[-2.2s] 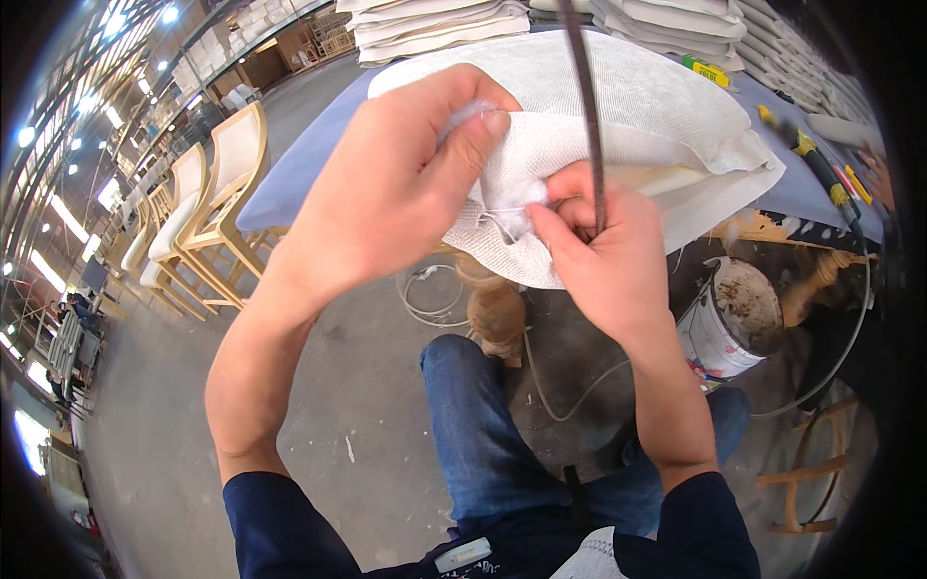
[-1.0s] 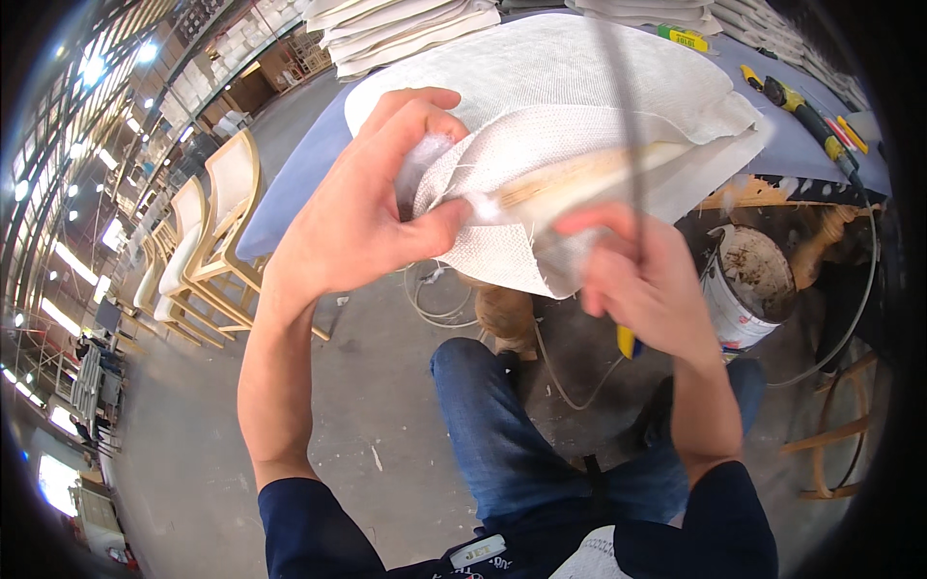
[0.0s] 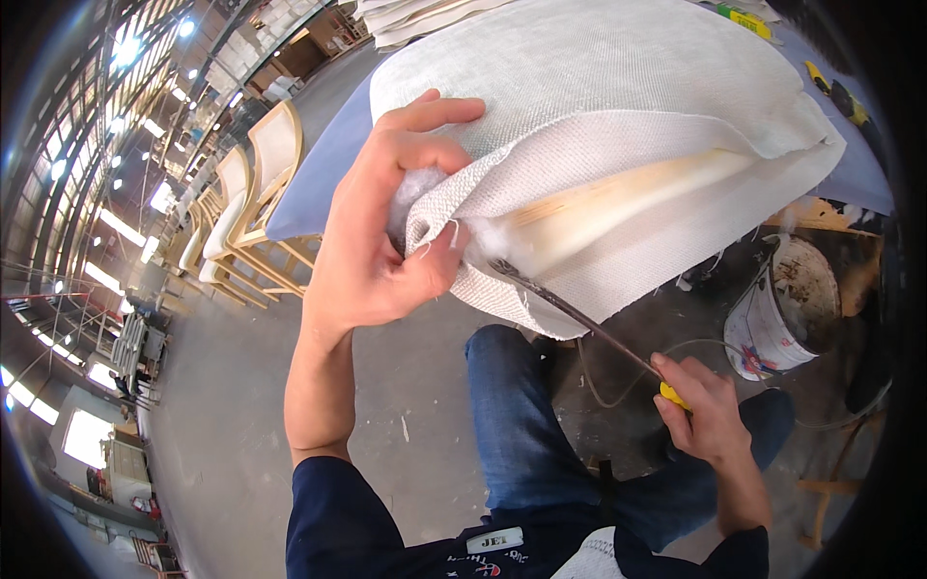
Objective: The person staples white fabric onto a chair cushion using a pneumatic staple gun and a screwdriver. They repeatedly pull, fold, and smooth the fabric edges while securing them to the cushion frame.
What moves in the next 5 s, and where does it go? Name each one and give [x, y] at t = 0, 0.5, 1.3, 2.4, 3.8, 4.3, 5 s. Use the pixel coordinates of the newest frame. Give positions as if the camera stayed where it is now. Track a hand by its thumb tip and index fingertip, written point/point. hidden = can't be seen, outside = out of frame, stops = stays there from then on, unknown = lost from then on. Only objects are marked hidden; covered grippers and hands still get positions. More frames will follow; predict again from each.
white fabric-covered chair cushion: [601, 138] [600, 140] [603, 146] [589, 134] [591, 122] [587, 111] [587, 113]
long yellow-handled screwdriver: [637, 362] [639, 298] [692, 281] [697, 213] [761, 130] [723, 96] [730, 106]
wad of white stuffing: [492, 239] [454, 245] [491, 240] hidden hidden hidden hidden
wad of white stuffing: [416, 191] hidden hidden hidden [437, 236] [450, 225] [450, 229]
left hand: [447, 232]/[456, 169] [422, 236]/[456, 209] [406, 201]/[452, 182] [370, 262]/[430, 233] [490, 252]/[452, 149] [493, 250]/[456, 149] [497, 247]/[450, 153]
right hand: [657, 401]/[652, 357] [686, 346]/[669, 299] [757, 306]/[736, 267] [738, 239]/[705, 200] [718, 141]/[755, 113] [681, 114]/[721, 89] [689, 116]/[730, 96]

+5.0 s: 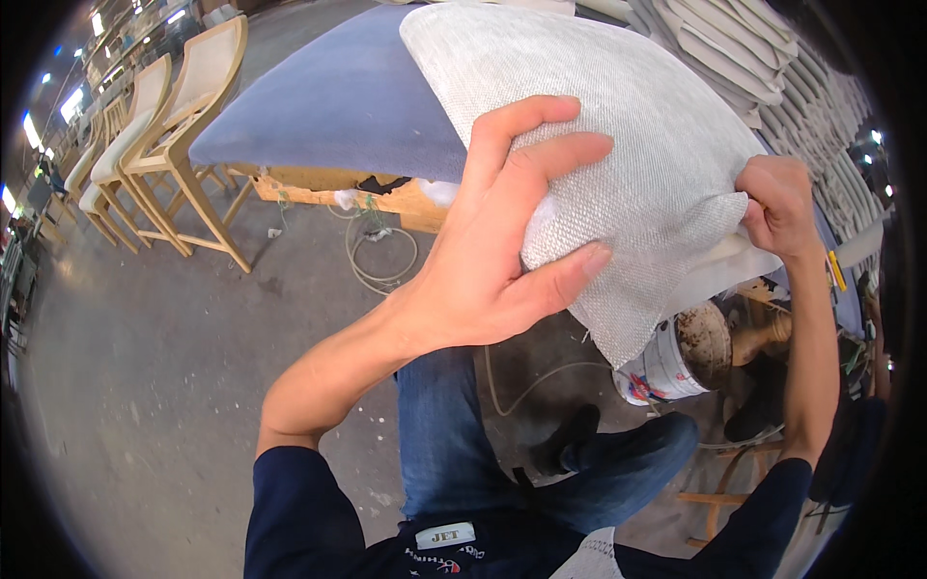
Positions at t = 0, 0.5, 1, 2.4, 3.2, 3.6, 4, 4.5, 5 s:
white fabric-covered chair cushion: [601, 145] [600, 144] [586, 152] [585, 160] [589, 180] [616, 166] [614, 163] [616, 163] [607, 160]
long yellow-handled screwdriver: [750, 203] [765, 219] [767, 223] [610, 428] [773, 401] [804, 204] [810, 212] stops
wad of white stuffing: [539, 220] [534, 212] [524, 214] [600, 412] hidden hidden hidden hidden hidden
left hand: [582, 256]/[595, 143] [576, 255]/[592, 139] [576, 251]/[586, 141] [596, 411]/[599, 381] [513, 239]/[511, 109] [688, 231]/[691, 150] [671, 270]/[684, 172] [668, 269]/[686, 204] [655, 269]/[678, 234]
right hand: [726, 199]/[751, 194] [736, 222]/[758, 214] [724, 216]/[748, 211] [600, 415]/[601, 409] [780, 386]/[792, 363] [783, 183]/[793, 163] [814, 186]/[794, 179] [727, 284]/[634, 311] [674, 320]/[613, 345]

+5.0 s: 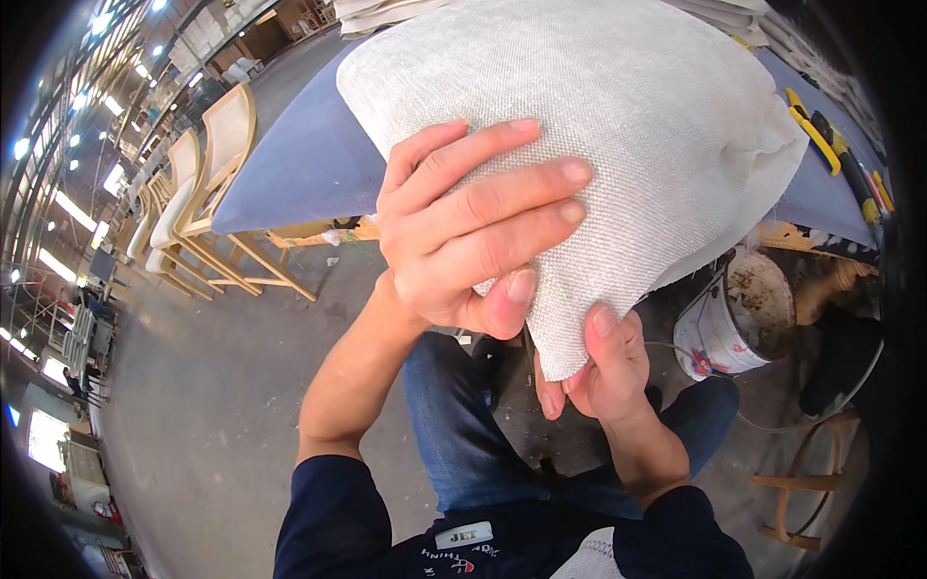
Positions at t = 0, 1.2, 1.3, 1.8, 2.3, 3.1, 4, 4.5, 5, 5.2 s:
white fabric-covered chair cushion: [579, 130] [576, 153] [571, 156] [571, 164] [565, 150] [578, 133] [560, 129] [578, 132] [567, 140] [581, 137]
yellow and black pneumatic staple gun: [843, 156] [843, 156] [843, 156] [843, 156] [843, 156] [843, 156] [843, 156] [846, 145] [867, 179] [868, 307]
left hand: [525, 258]/[565, 207] [499, 288]/[472, 170] [465, 305]/[402, 183] [521, 282]/[418, 140] [546, 287]/[460, 141] [558, 267]/[512, 139] [539, 259]/[511, 150] [540, 266]/[508, 151] [542, 260]/[503, 150] [544, 257]/[519, 152]
right hand: [610, 306]/[544, 339] [575, 320]/[547, 355] [574, 326]/[537, 320] [547, 323]/[535, 372] [527, 271]/[507, 308] [521, 242]/[494, 261] [808, 107]/[814, 104] [849, 151]/[845, 129] unknown

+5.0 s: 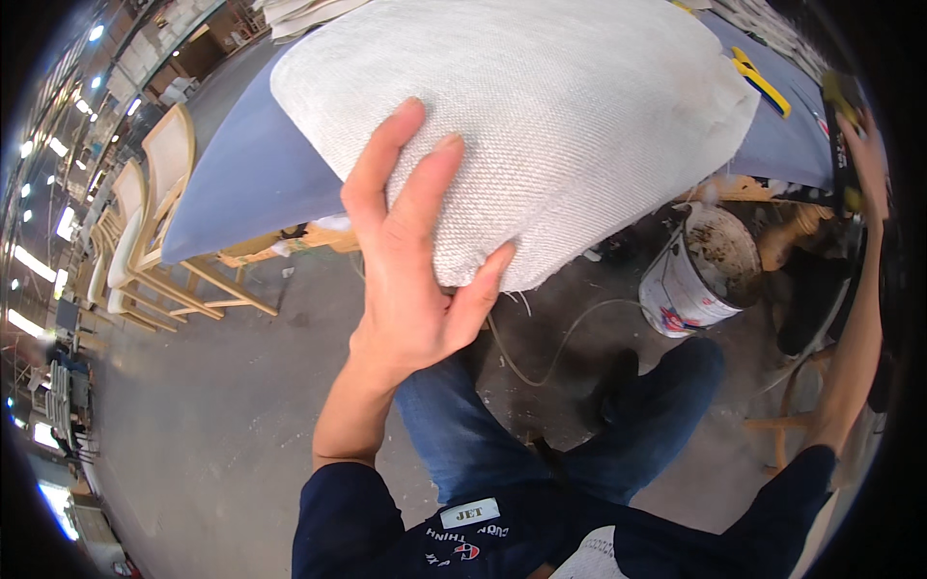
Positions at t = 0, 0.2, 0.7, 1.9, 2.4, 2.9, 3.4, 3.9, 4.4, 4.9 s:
white fabric-covered chair cushion: [521, 116] [535, 112] [533, 103] [546, 105] [555, 97] [581, 106] [538, 112] [537, 94] [534, 92] [524, 88]
yellow and black pneumatic staple gun: [844, 138] [856, 268] [614, 342] [877, 251] [803, 98] [818, 117] stops
left hand: [505, 244]/[450, 132] [507, 240]/[467, 133] [503, 255]/[452, 127] [429, 218]/[386, 102] [339, 229]/[305, 123] [334, 227]/[297, 122] [364, 205]/[354, 87] [467, 122]/[493, 57] [489, 156]/[517, 77] outside

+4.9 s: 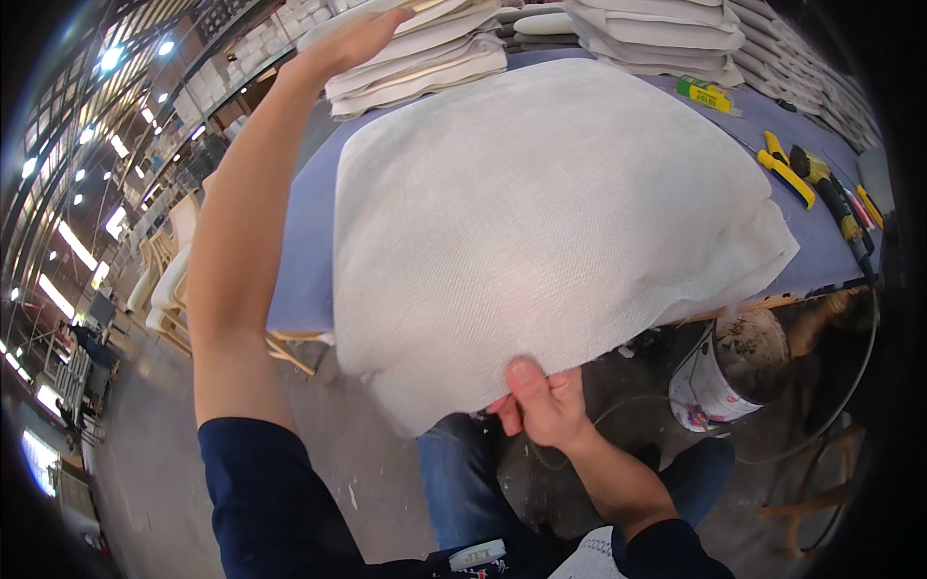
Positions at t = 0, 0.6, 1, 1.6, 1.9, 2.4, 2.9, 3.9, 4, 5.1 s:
white fabric-covered chair cushion: [543, 232] [560, 224] [568, 228] [579, 251] [582, 249] [564, 259] [551, 261] [494, 247] [500, 250] [617, 230]
left hand: [403, 17]/[409, 15] [463, 89]/[448, 94] [493, 125]/[489, 99] [557, 330]/[581, 234] [545, 334]/[600, 263] [532, 281]/[569, 210] [521, 283]/[564, 217] [561, 334]/[575, 227] [555, 336]/[567, 224] [505, 328]/[547, 222]
right hand: [508, 361]/[489, 382] [489, 365]/[475, 400] [492, 351]/[477, 367] [542, 359]/[510, 371] [531, 356]/[503, 390] [529, 343]/[511, 395] [538, 346]/[513, 379] [566, 335]/[550, 318] [556, 338]/[538, 334] [833, 177]/[836, 155]

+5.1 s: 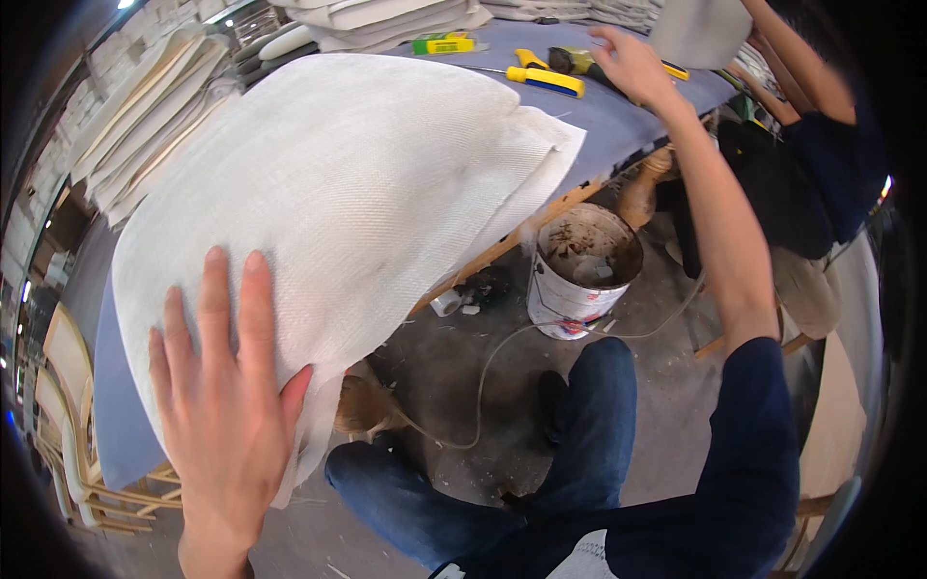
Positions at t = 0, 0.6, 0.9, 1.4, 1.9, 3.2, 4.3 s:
white fabric-covered chair cushion: [326, 224] [258, 276] [270, 294] [272, 259] [256, 240] [343, 231] [367, 241]
yellow and black pneumatic staple gun: [594, 68] [664, 75] [494, 411] [426, 439] [488, 346] [584, 65] [593, 69]
left hand: [283, 372]/[248, 259] [274, 364]/[247, 252] [277, 362]/[251, 255] [271, 370]/[253, 258] [287, 365]/[245, 263] [211, 403]/[177, 310] [434, 98]/[437, 85]
right hand: [588, 53]/[587, 33] [671, 66]/[671, 41] [517, 411]/[493, 342] [400, 450]/[376, 414] [469, 407]/[472, 313] [582, 71]/[580, 57] [585, 65]/[576, 47]

